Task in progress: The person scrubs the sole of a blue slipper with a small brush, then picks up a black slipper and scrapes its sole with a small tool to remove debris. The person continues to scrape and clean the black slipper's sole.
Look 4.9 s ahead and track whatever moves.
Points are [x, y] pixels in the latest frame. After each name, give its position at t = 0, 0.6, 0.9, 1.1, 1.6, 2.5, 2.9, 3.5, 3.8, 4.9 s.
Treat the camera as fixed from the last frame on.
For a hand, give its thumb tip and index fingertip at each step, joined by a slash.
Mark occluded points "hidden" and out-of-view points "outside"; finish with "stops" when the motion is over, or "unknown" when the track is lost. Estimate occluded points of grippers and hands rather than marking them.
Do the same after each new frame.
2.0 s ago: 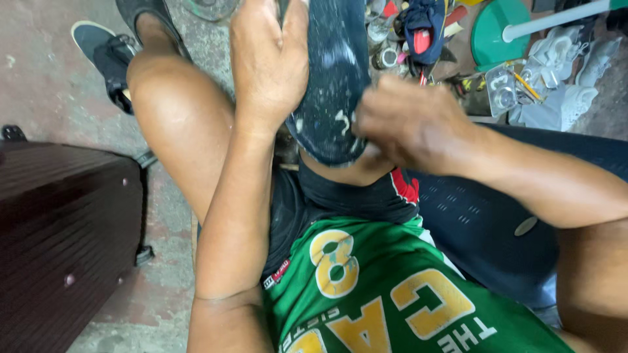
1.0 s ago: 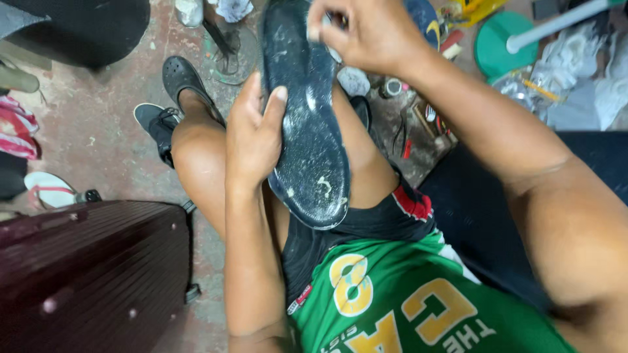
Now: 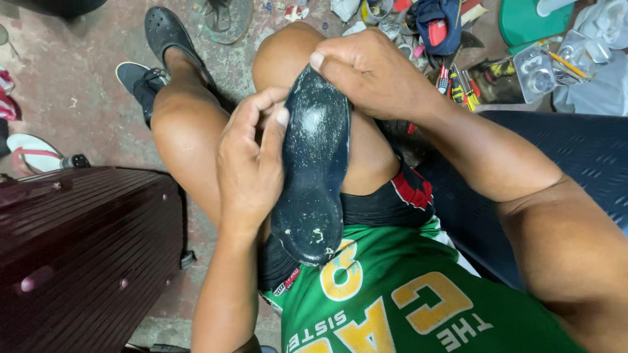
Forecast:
black rubber shoe sole: [312, 162] [319, 167] [314, 148] [317, 140] [329, 116] [331, 119] [328, 119] [309, 118] [306, 118] [297, 138]
left hand: [280, 112]/[280, 95] [274, 112]/[265, 94] [282, 78]/[271, 78] [300, 57]/[296, 55] [316, 39]/[313, 34] [308, 86]/[302, 80] [301, 86]/[297, 78] [295, 83]/[286, 73] [296, 85]/[283, 73] [263, 105]/[254, 101]
right hand: [317, 65]/[335, 77] [328, 100]/[301, 114] [335, 82]/[312, 93] [341, 76]/[319, 85] [352, 60]/[329, 48] [322, 96]/[317, 85] [327, 85]/[316, 86] [320, 77]/[305, 71] [316, 83]/[301, 76] [291, 104]/[277, 104]

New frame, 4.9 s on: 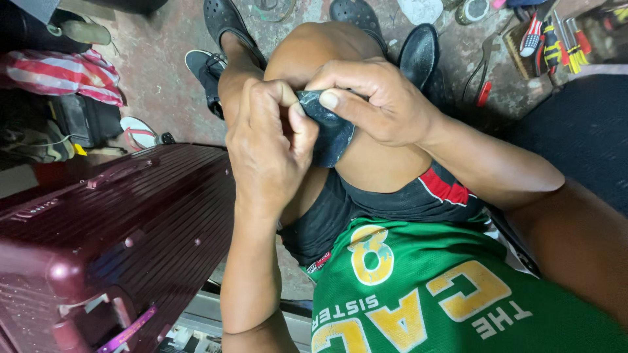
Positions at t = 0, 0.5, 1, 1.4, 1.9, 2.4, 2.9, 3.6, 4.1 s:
black rubber shoe sole: [331, 134] [334, 131] [333, 121] [321, 126] [322, 134] [328, 128] [321, 127] [334, 138] [344, 130]
small light-blue scrubbing pad: hidden hidden hidden hidden hidden hidden [359, 79] [368, 78] [375, 77]
left hand: [296, 102]/[285, 100] [301, 102]/[290, 104] [303, 105]/[292, 103] [292, 111]/[285, 108] [290, 108]/[280, 113] [295, 104]/[289, 109] [293, 100]/[270, 105] [312, 105]/[299, 114] [316, 103]/[306, 99]
right hand: [324, 99]/[312, 98] [333, 92]/[317, 94] [324, 95]/[312, 95] [326, 92]/[313, 93] [314, 104]/[307, 103] [323, 99]/[312, 102] [329, 87]/[322, 67] [326, 100]/[324, 88] [333, 89]/[347, 88]

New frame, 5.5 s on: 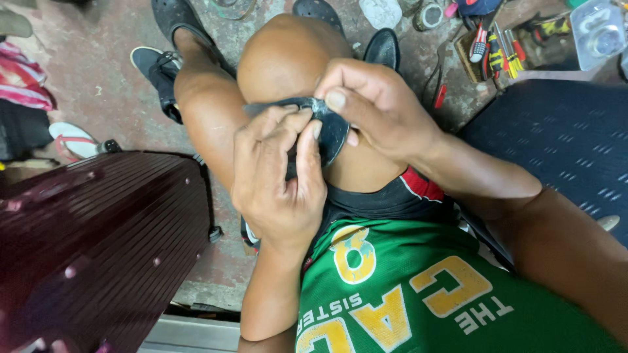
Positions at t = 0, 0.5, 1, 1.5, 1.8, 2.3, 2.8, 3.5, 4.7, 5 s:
black rubber shoe sole: [326, 132] [252, 100] [267, 98] [263, 101] [261, 103] [259, 102] [261, 109] [253, 108] [270, 115] [265, 119]
left hand: [311, 124]/[301, 115] [302, 128]/[292, 134] [310, 120]/[295, 116] [295, 121]/[271, 116] [297, 123]/[265, 119] [306, 123]/[291, 139] [319, 124]/[308, 130] [292, 129]/[288, 126] [313, 151]/[308, 144] [309, 154]/[297, 148]
right hand: [331, 96]/[323, 110] [320, 115]/[320, 113] [323, 100]/[318, 111] [313, 103]/[312, 111] [311, 110]/[315, 114] [312, 110]/[318, 112] [314, 107]/[321, 104] [303, 111]/[315, 111] [314, 121]/[330, 127] [307, 122]/[325, 137]

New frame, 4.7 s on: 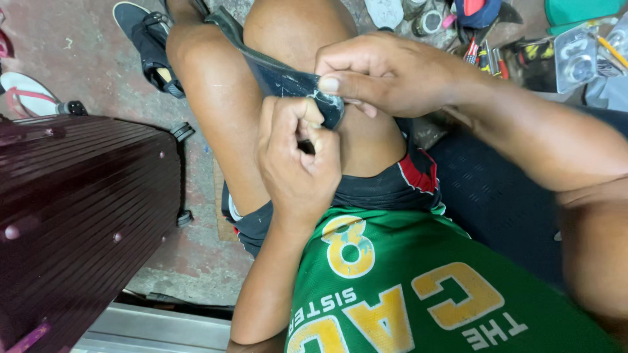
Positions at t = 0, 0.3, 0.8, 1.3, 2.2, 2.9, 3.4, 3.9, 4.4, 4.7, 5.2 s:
black rubber shoe sole: [275, 78] [270, 80] [251, 83] [238, 83] [238, 81] [254, 93] [261, 100] [298, 90] [315, 106] stops
small light-blue scrubbing pad: hidden hidden hidden hidden hidden hidden hidden [347, 79] [350, 65] [350, 68] [358, 61]
left hand: [316, 124]/[313, 115] [315, 124]/[305, 115] [284, 133]/[278, 133] [264, 145]/[252, 144] [273, 138]/[265, 140] [278, 141]/[277, 140] [263, 114]/[249, 78] [297, 44]/[269, 50] [323, 61]/[302, 62] [292, 40]/[286, 72] [305, 55]/[298, 66]
right hand: [322, 90]/[336, 101] [315, 91]/[330, 110] [275, 113]/[290, 125] [259, 116]/[271, 138] [273, 115]/[287, 130] [291, 101]/[309, 126] [285, 101]/[305, 123] [314, 81]/[320, 76] [322, 77]/[314, 84] [318, 79]/[316, 72] [323, 78]/[323, 80]

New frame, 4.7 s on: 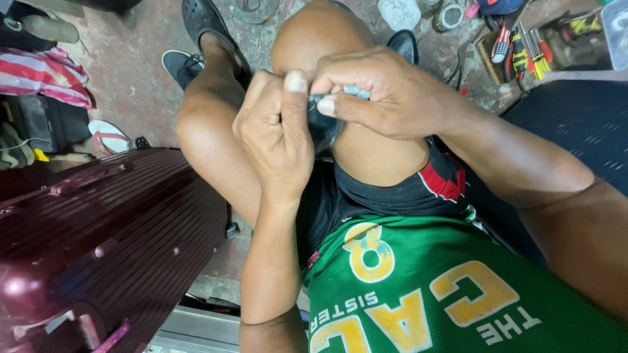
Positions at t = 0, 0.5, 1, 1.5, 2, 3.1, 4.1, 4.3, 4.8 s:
black rubber shoe sole: [322, 127] [325, 126] [318, 132] [317, 137] [313, 124] [271, 62] [219, 102] [219, 106] [229, 105]
small light-blue scrubbing pad: [355, 91] [364, 83] hidden hidden hidden [338, 143] hidden hidden hidden
left hand: [298, 73]/[297, 100] [311, 86]/[305, 96] [298, 82]/[297, 104] [304, 73]/[298, 110] [307, 84]/[294, 96] [302, 128]/[283, 111] [264, 163]/[255, 163] [261, 159]/[253, 166] [260, 157]/[244, 156]
right hand: [325, 105]/[324, 98] [331, 103]/[332, 104] [326, 102]/[323, 109] [324, 112]/[318, 112] [329, 97]/[318, 107] [314, 138]/[305, 125] [271, 138]/[283, 150] [265, 138]/[278, 147] [276, 140]/[280, 141]

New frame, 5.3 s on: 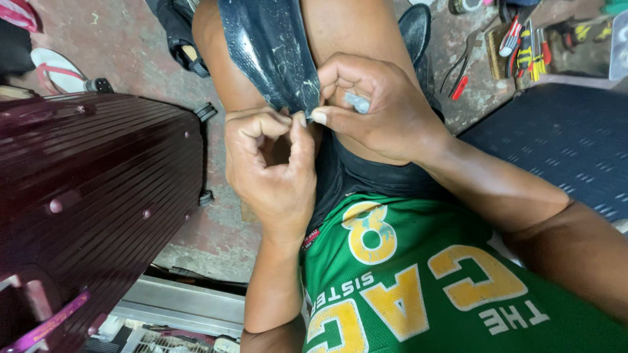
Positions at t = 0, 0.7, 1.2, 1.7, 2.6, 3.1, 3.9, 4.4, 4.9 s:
black rubber shoe sole: [270, 44] outside outside outside outside outside outside outside [370, 10]
small light-blue scrubbing pad: [357, 102] [415, 60] [448, 36] [449, 46] [460, 28] hidden hidden hidden hidden
left hand: [302, 116]/[284, 129] [350, 83]/[364, 57] [376, 69]/[400, 45] [387, 52]/[392, 36] [394, 32]/[399, 30] [390, 19]/[396, 17] outside outside outside
right hand: [318, 119]/[317, 99] [372, 75]/[360, 60] [406, 49]/[415, 15] [408, 44]/[411, 42] [408, 28]/[413, 24] [403, 5]/[402, 27] outside/[422, 15] [421, 4]/[423, 23] outside

